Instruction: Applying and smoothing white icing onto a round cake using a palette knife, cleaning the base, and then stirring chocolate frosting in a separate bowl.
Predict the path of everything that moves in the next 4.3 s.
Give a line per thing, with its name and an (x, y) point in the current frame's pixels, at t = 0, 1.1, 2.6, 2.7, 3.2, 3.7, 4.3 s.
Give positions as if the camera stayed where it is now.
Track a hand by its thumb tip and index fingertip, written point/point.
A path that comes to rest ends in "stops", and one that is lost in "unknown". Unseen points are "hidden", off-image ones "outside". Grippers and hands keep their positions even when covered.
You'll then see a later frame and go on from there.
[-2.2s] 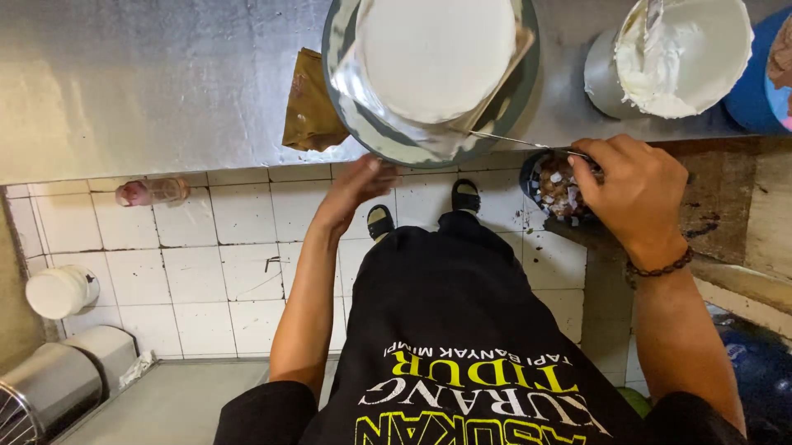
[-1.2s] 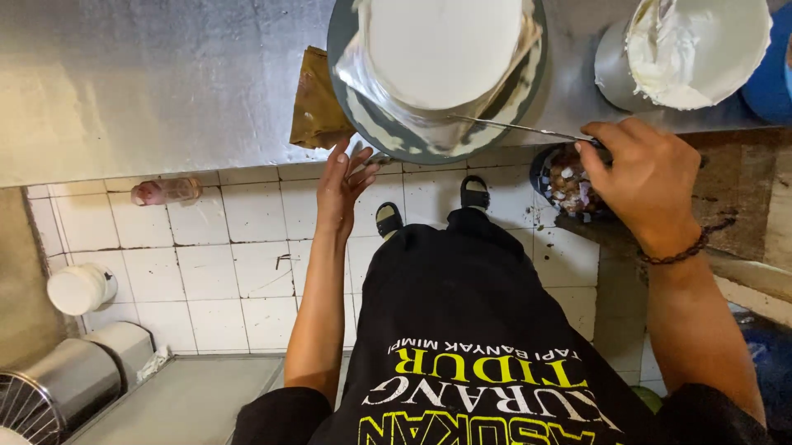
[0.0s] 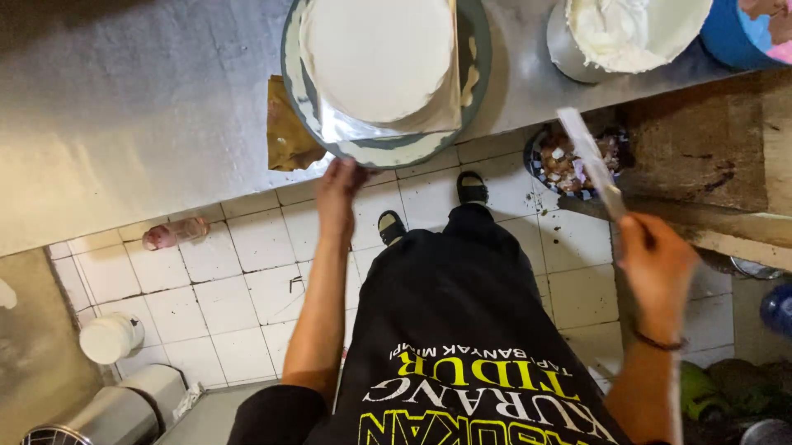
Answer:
black-handled palette knife: (600, 179) (499, 148) (480, 162) (478, 164) (472, 173) (577, 132) (551, 113)
grey-green cake turntable: (386, 151) (402, 148) (412, 143) (406, 143) (416, 147) (399, 148) (419, 152)
round white iced cake on foil board: (379, 52) (389, 53) (393, 48) (392, 49) (395, 54) (392, 47) (403, 52)
left hand: (347, 161)/(355, 159) (333, 147)/(344, 138) (390, 155)/(398, 157) (409, 163)/(414, 162) (373, 151)/(373, 147) (339, 149)/(359, 145) (351, 149)/(347, 139)
right hand: (626, 224)/(628, 216) (520, 175)/(521, 169) (501, 189)/(506, 180) (499, 191)/(504, 183) (493, 199)/(496, 191) (561, 193)/(574, 171) (569, 184)/(565, 147)

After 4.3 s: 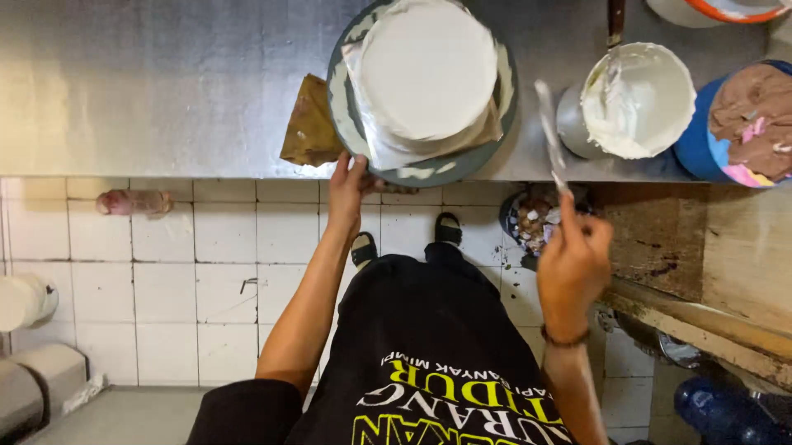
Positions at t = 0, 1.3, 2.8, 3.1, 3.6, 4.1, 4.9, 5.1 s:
black-handled palette knife: (556, 161) (607, 193) (570, 166) (552, 145) (521, 135) (511, 218) (628, 171) (625, 231)
grey-green cake turntable: (423, 171) (368, 176) (417, 184) (418, 184) (419, 186) (424, 187) (382, 176) (389, 179)
round white iced cake on foil board: (427, 74) (380, 79) (444, 83) (447, 85) (446, 86) (456, 88) (402, 80) (415, 86)
left hand: (359, 154)/(355, 144) (316, 173)/(328, 170) (357, 156)/(352, 140) (361, 158)/(356, 142) (366, 165)/(361, 147) (367, 167)/(367, 155) (340, 166)/(358, 162) (359, 173)/(365, 168)
right hand: (560, 228)/(563, 194) (586, 232)/(595, 210) (556, 243)/(570, 206) (544, 219)/(551, 183) (512, 214)/(519, 176) (534, 260)/(534, 224) (600, 234)/(624, 202) (599, 297)/(618, 261)

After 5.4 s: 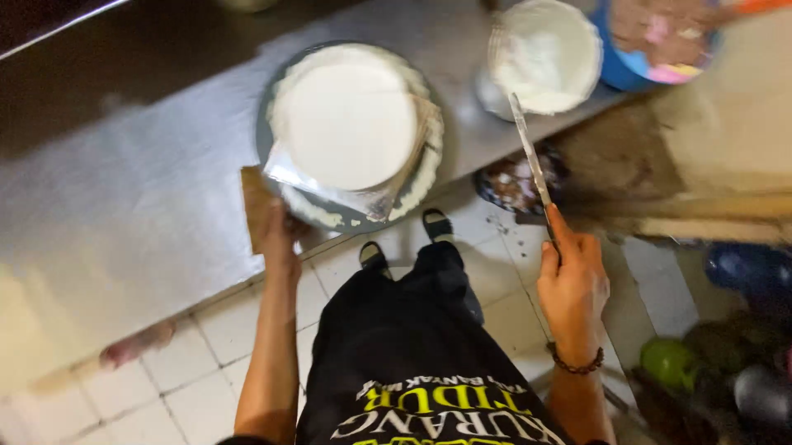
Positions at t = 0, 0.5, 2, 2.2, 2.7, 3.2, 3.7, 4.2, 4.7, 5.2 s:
black-handled palette knife: (536, 173) (443, 143) (510, 149) (546, 97) (550, 162) (538, 179) (530, 106) (509, 166) (437, 136) (411, 136)
grey-green cake turntable: (350, 216) (371, 217) (343, 218) (341, 220) (339, 227) (330, 230) (334, 224) (363, 214) (354, 214) (355, 214)
round white iced cake on foil board: (349, 120) (353, 123) (329, 120) (317, 122) (314, 137) (304, 142) (308, 130) (356, 120) (352, 118) (349, 117)
left hand: (280, 200)/(281, 200) (299, 211)/(297, 202) (280, 230)/(306, 218) (272, 229)/(297, 212) (287, 232)/(310, 226) (281, 237)/(300, 228) (284, 234)/(305, 221) (294, 203)/(293, 196) (300, 209)/(294, 200) (306, 212)/(299, 202)
right hand: (545, 248)/(548, 210) (466, 209)/(458, 174) (524, 189)/(527, 167) (543, 153)/(553, 117) (566, 222)/(563, 191) (562, 216)/(558, 195) (527, 161)/(534, 127) (526, 244)/(525, 206) (461, 201)/(453, 167) (440, 207)/(428, 172)

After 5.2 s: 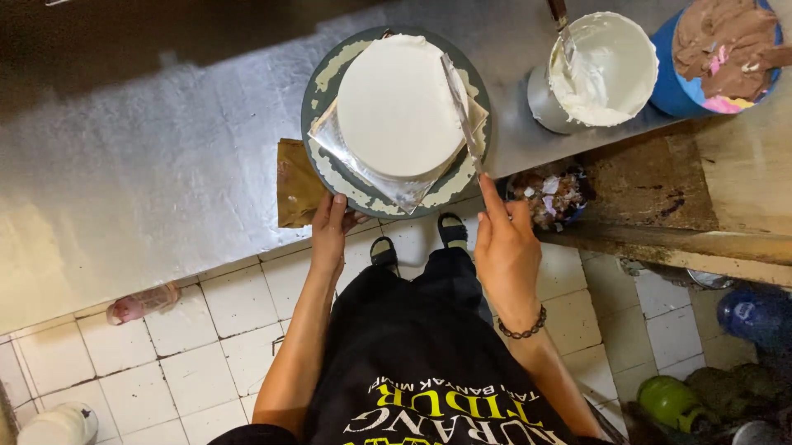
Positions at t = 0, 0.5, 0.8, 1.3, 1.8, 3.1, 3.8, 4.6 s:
black-handled palette knife: (470, 138) (453, 210) (596, 189) (592, 146) (563, 188) (434, 177) (623, 120) (547, 171)
grey-green cake turntable: (389, 206) (390, 205) (388, 201) (357, 201) (398, 212) (394, 210) (365, 200) (402, 206)
round white iced cake on foil board: (401, 109) (402, 106) (408, 107) (377, 111) (403, 117) (404, 118) (382, 111) (401, 112)
left hand: (342, 196)/(335, 184) (342, 199)/(340, 186) (329, 206)/(343, 199) (322, 203)/(341, 198) (321, 178)/(314, 176) (343, 198)/(337, 188) (318, 204)/(338, 193) (325, 178)/(316, 170)
right hand: (485, 214)/(481, 177) (489, 246)/(477, 212) (588, 218)/(594, 203) (578, 207)/(593, 174) (558, 268)/(569, 235) (468, 248)/(463, 210) (593, 185)/(612, 151) (543, 249)/(553, 214)

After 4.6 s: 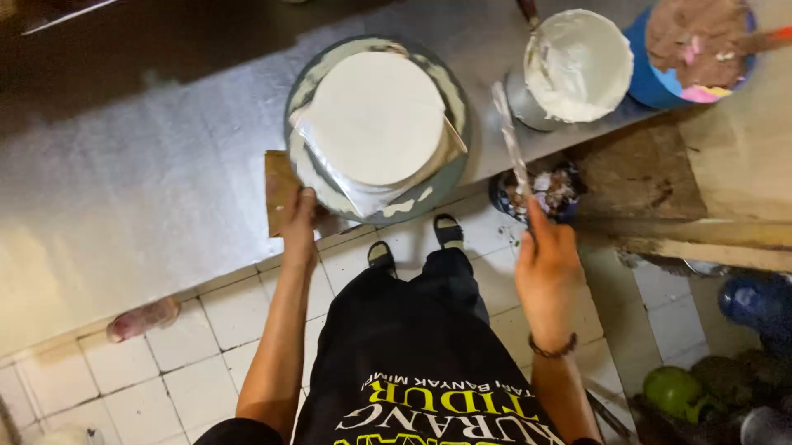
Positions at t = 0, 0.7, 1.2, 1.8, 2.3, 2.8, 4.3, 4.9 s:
black-handled palette knife: (517, 163) (412, 149) (339, 216) (567, 117) (524, 191) (406, 145) (481, 201) (407, 114)
grey-green cake turntable: (386, 210) (357, 213) (355, 214) (366, 205) (368, 207) (352, 215) (328, 219) (328, 219)
round white iced cake on foil board: (377, 120) (346, 123) (342, 125) (366, 116) (367, 116) (341, 126) (259, 185) (259, 185)
mustard-brown cloth: (280, 192) (280, 192) (280, 192) (280, 192) (280, 192) (280, 192) (291, 186) (335, 254)
left hand: (308, 189)/(300, 182) (321, 200)/(314, 188) (319, 206)/(325, 198) (318, 214)/(338, 208) (291, 186)/(285, 182) (312, 208)/(307, 196) (326, 211)/(317, 199) (363, 267)/(363, 263)
right hand: (522, 237)/(527, 203) (462, 211)/(454, 177) (444, 252)/(428, 221) (543, 166)/(561, 139) (529, 266)/(533, 227) (467, 212)/(457, 176) (520, 246)/(517, 217) (442, 203)/(438, 184)

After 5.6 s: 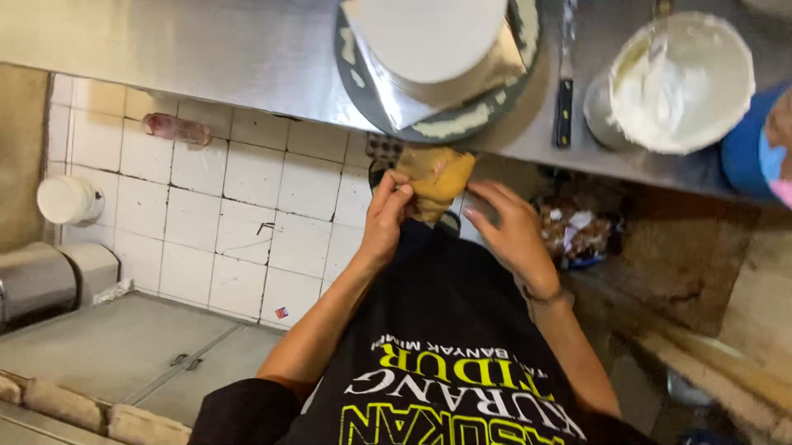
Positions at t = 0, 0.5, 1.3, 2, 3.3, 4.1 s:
grey-green cake turntable: (441, 125) (441, 125) (451, 150) (486, 142) (478, 147) (457, 154)
round white iced cake on foil board: (431, 32) (431, 32) (454, 43) (453, 37) (445, 36) (451, 39)
mustard-brown cloth: (434, 180) (432, 202) (520, 139) (449, 162) (432, 165) (464, 165)
left hand: (410, 186)/(415, 189) (383, 173)/(387, 176) (401, 139)/(357, 118) (423, 149)/(380, 133) (418, 147)/(403, 135) (395, 133)/(395, 125)
right hand: (469, 216)/(471, 192) (464, 254)/(462, 248) (528, 117)/(533, 99) (465, 169)/(465, 130) (444, 171)/(442, 132) (472, 164)/(480, 125)

